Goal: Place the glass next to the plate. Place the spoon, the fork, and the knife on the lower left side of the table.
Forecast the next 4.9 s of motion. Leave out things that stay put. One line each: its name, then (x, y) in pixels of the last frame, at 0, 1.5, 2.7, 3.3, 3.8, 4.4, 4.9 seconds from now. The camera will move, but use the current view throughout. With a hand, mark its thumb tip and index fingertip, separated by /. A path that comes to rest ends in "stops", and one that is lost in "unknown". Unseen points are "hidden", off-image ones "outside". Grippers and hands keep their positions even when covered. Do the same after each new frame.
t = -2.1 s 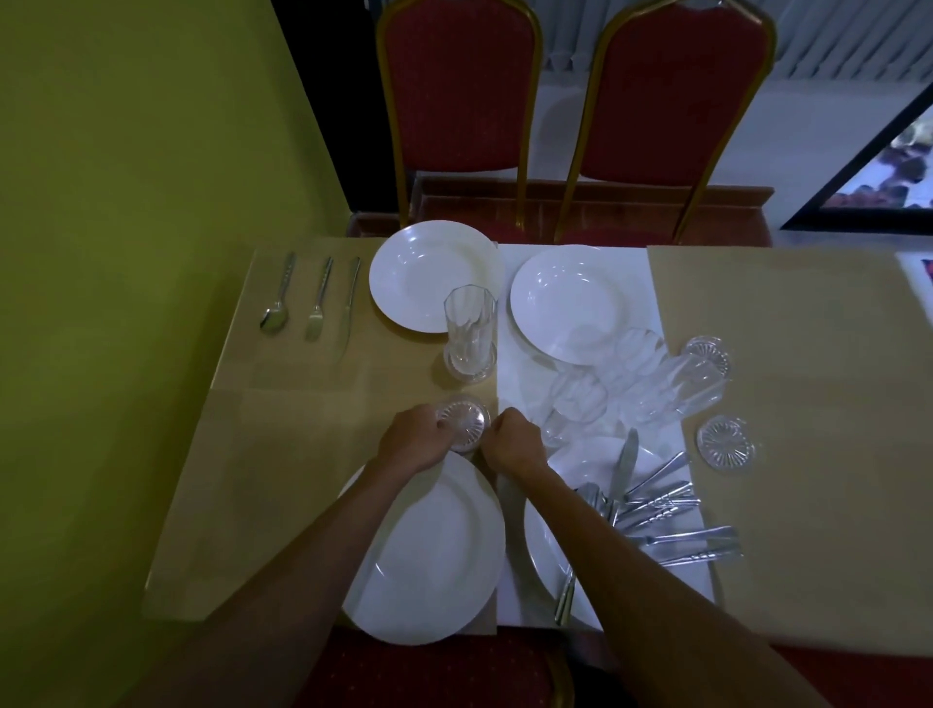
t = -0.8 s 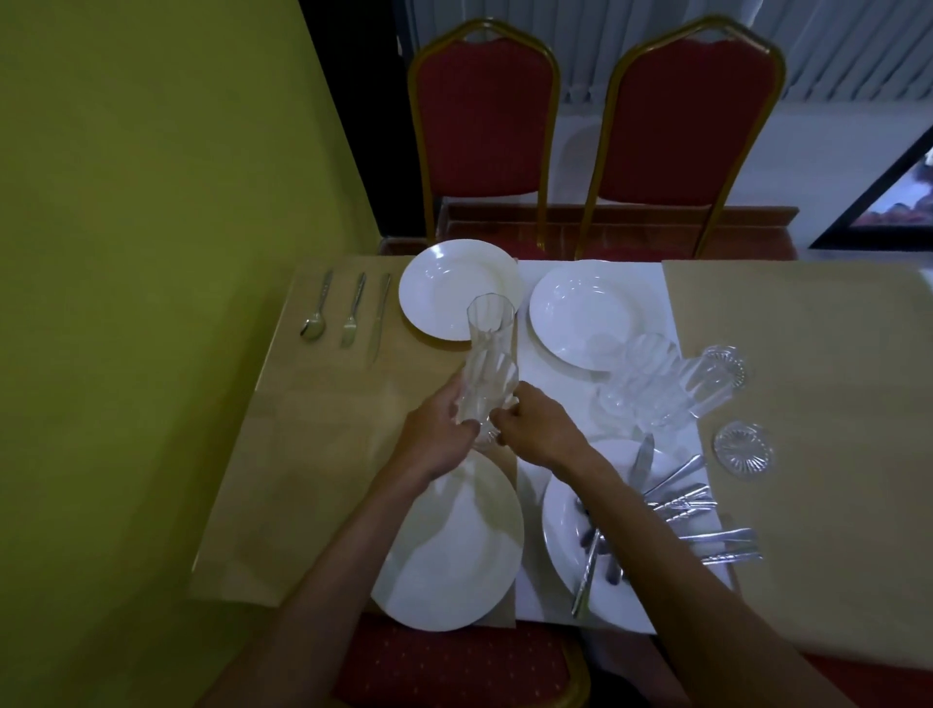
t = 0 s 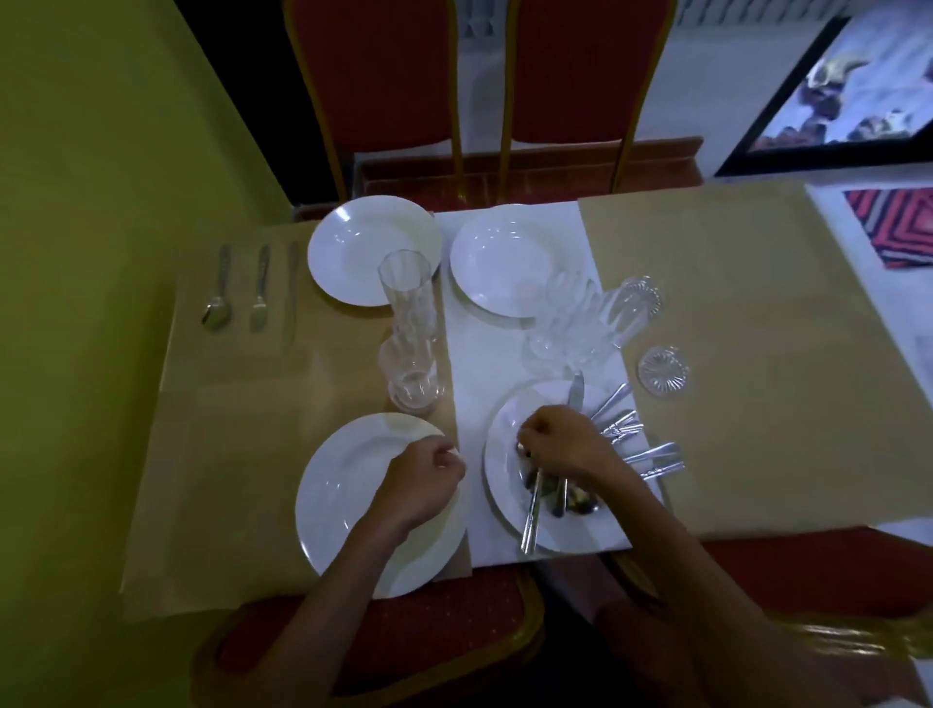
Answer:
metal spoon: hidden (534, 461) (267, 485) (208, 486) (174, 501) stops
left hand: (459, 457)/(459, 440) (520, 484)/(507, 490) (251, 487)/(255, 507) (160, 562)/(172, 512) (145, 562)/(169, 513) (139, 558)/(161, 516) (264, 498)/(267, 444)
right hand: (522, 434)/(528, 450) (543, 492)/(555, 503) (269, 518)/(283, 532) (207, 523)/(215, 513) (175, 524)/(174, 542) (177, 549)/(206, 539) (303, 511)/(305, 517)

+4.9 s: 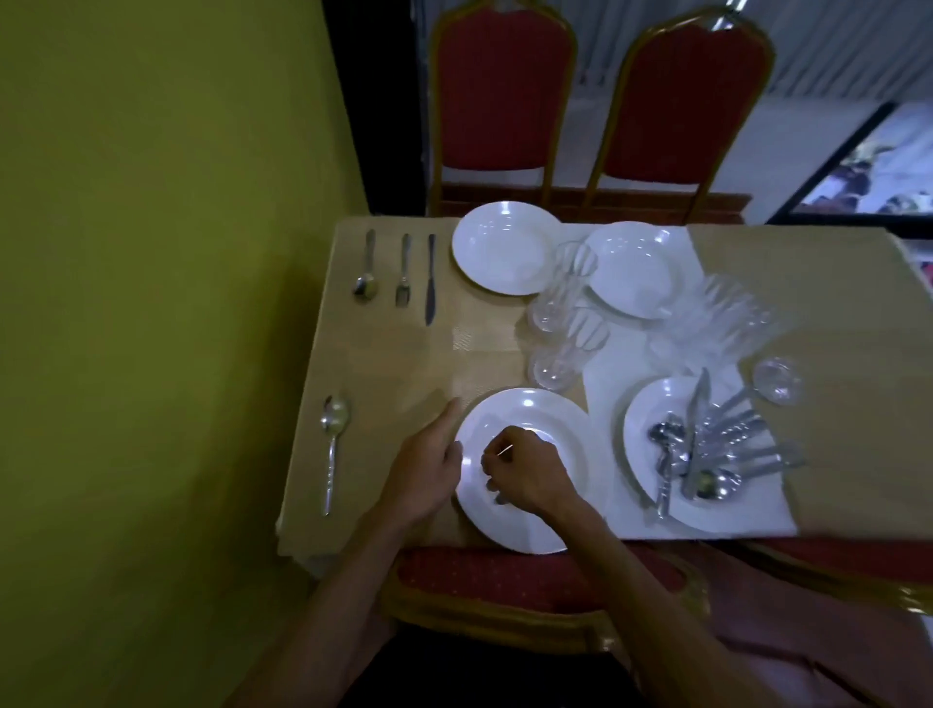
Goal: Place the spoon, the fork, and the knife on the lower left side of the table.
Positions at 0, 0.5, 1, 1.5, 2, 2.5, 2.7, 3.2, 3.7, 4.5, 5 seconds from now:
metal fork: (665, 482) (665, 482) (685, 468) (565, 481) (389, 458) (382, 455) (375, 454) (375, 449) (383, 447) (383, 457) (383, 457)
left hand: (453, 442)/(455, 395) (632, 460)/(639, 418) (647, 451)/(655, 429) (500, 436)/(512, 427) (336, 483)/(337, 469) (339, 491)/(329, 481) (336, 492)/(330, 482) (336, 491)/(330, 481) (335, 490)/(328, 480) (329, 490)/(320, 477) (481, 441)/(492, 435)
right hand: (489, 457)/(489, 463) (696, 481)/(694, 502) (682, 480)/(690, 498) (566, 493)/(573, 509) (396, 481)/(401, 487) (380, 482)/(376, 466) (374, 481)/(371, 466) (377, 468)/(373, 472) (378, 463)/(382, 467) (381, 455)/(391, 467) (509, 433)/(504, 444)

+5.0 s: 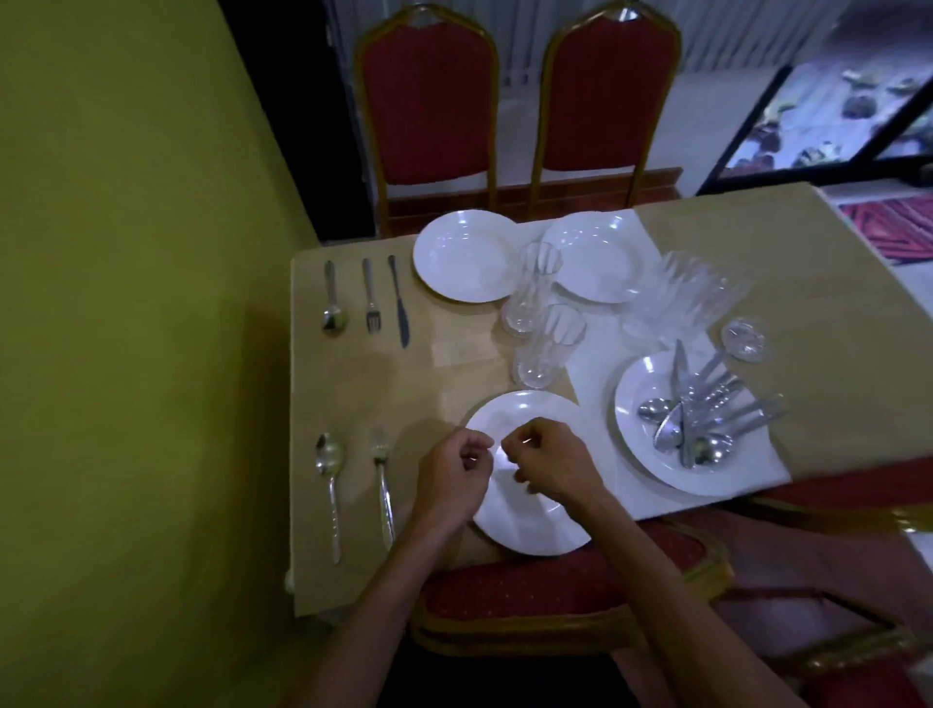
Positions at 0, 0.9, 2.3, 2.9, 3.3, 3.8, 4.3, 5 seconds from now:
metal table knife: (682, 400) (687, 392) (482, 413) (425, 457) (430, 461) stops
left hand: (485, 455)/(495, 446) (665, 436)/(675, 432) (402, 460)/(414, 454) (388, 506)/(393, 502) (386, 504)/(380, 497) stops
right hand: (511, 442)/(508, 453) (718, 434)/(710, 434) (489, 452)/(499, 464) (417, 500)/(419, 488) (421, 481)/(428, 466) stops

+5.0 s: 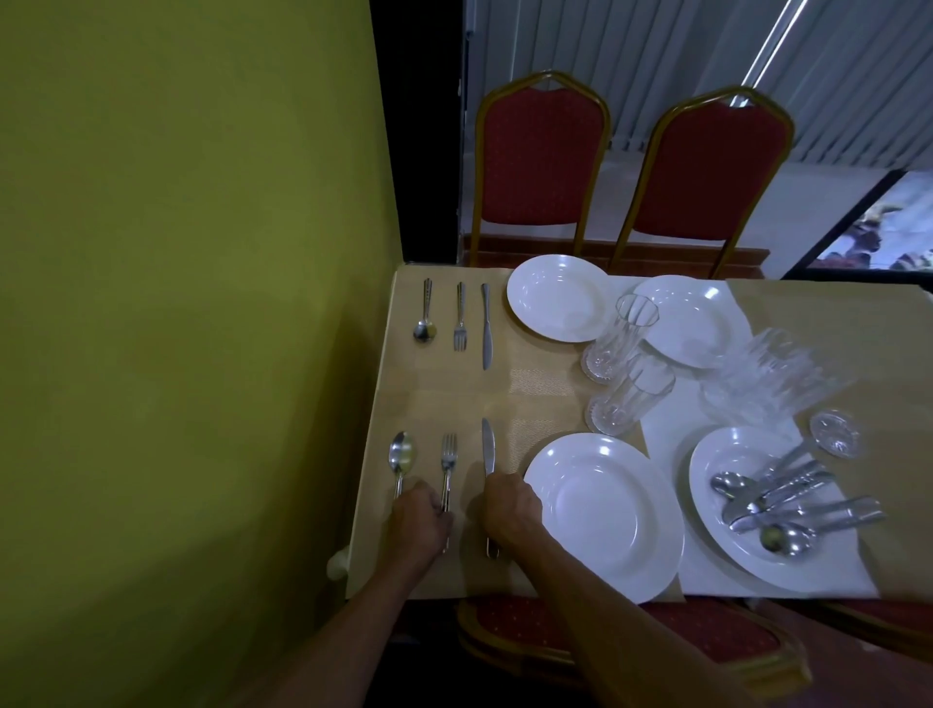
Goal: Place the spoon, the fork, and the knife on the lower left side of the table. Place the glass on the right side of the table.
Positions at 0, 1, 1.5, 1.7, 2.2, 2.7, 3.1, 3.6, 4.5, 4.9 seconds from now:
left hand: (447, 517)/(442, 511) (447, 514)/(439, 511) (453, 511)/(443, 509) (452, 512)/(442, 510) (537, 495)/(529, 488) (690, 531)/(682, 520) (838, 575)/(831, 567) (861, 553)/(851, 544) (869, 403)/(834, 386) (826, 335)/(751, 342)
right hand: (482, 498)/(491, 494) (485, 493)/(490, 487) (482, 497)/(491, 493) (481, 497)/(490, 491) (565, 505)/(571, 510) (734, 541)/(729, 545) (870, 597)/(863, 593) (882, 575)/(874, 576) (904, 393)/(900, 393) (843, 309)/(803, 344)

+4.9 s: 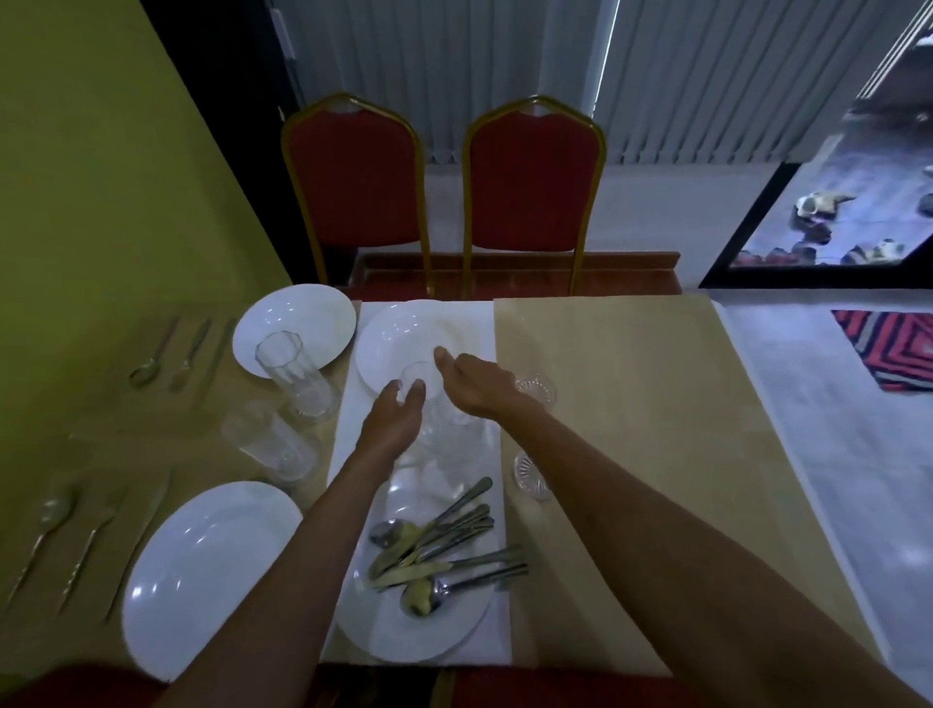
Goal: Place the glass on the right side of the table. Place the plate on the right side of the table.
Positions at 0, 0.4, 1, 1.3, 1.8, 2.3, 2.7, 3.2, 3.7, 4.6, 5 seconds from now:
clear drinking glass: (459, 410) (436, 379) (530, 355) (534, 366) stops
white plate: (413, 346) (413, 346) (413, 346) (413, 346) (413, 346) (413, 346) (413, 346) (413, 346) (418, 351) (573, 213) (614, 303)
left hand: (423, 373)/(399, 378) (416, 342)/(422, 360) (517, 298)/(513, 328) (527, 313)/(524, 343) (537, 311)/(539, 350) (540, 312)/(532, 340) (538, 315)/(526, 331) (424, 337)/(434, 342) (395, 418)/(406, 416) (502, 276)/(516, 271) (600, 401)/(608, 403)
right hand: (437, 343)/(451, 377) (434, 331)/(446, 358) (554, 319)/(554, 350) (558, 336)/(564, 364) (563, 339)/(572, 365) (562, 343)/(572, 376) (564, 343)/(572, 375) (476, 321)/(482, 335) (468, 368)/(466, 367) (625, 263)/(629, 236) (657, 348)/(648, 329)

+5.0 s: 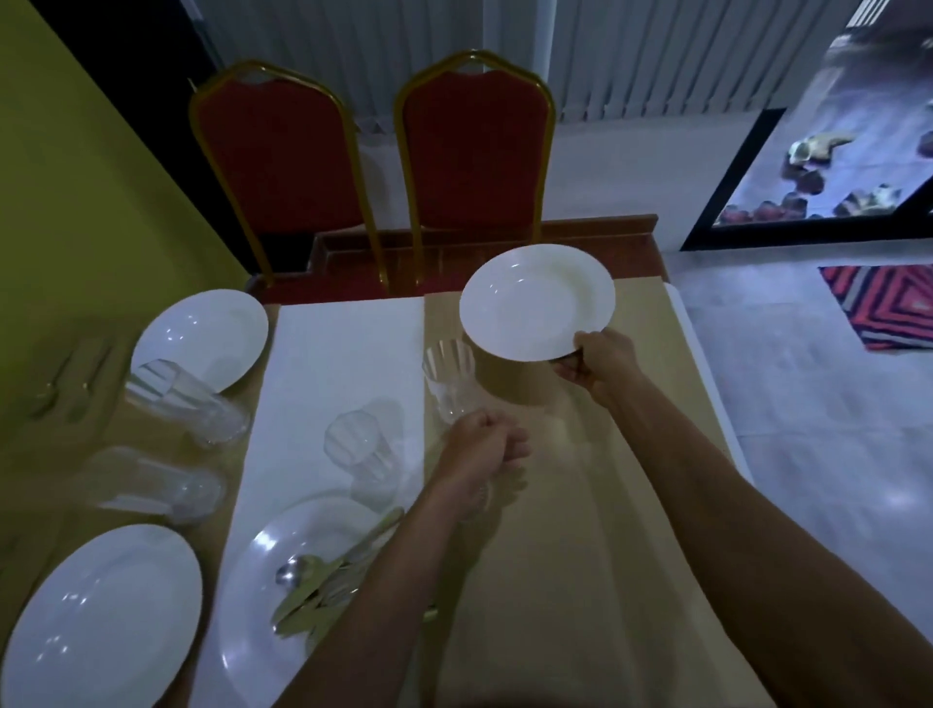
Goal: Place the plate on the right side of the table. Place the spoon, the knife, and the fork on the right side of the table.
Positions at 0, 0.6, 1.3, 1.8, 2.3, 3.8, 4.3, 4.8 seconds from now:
white plate: (536, 302) (489, 327) stops
metal spoon: (372, 629) (372, 629) (372, 629) (372, 629) (372, 629) (513, 525) (621, 457) (670, 388)
left hand: (508, 425)/(518, 426) (546, 478)/(555, 464) (527, 487)/(535, 463) (359, 535)/(378, 531) (328, 570)/(344, 546) (510, 535)/(506, 545) (635, 449)/(624, 451) (599, 418)/(589, 387)
right hand: (581, 355)/(570, 334) (536, 368)/(525, 358) (559, 420)/(553, 428) (448, 549)/(447, 566) (420, 599)/(423, 594) (524, 506)/(526, 514) (627, 467)/(623, 459) (677, 386)/(670, 394)

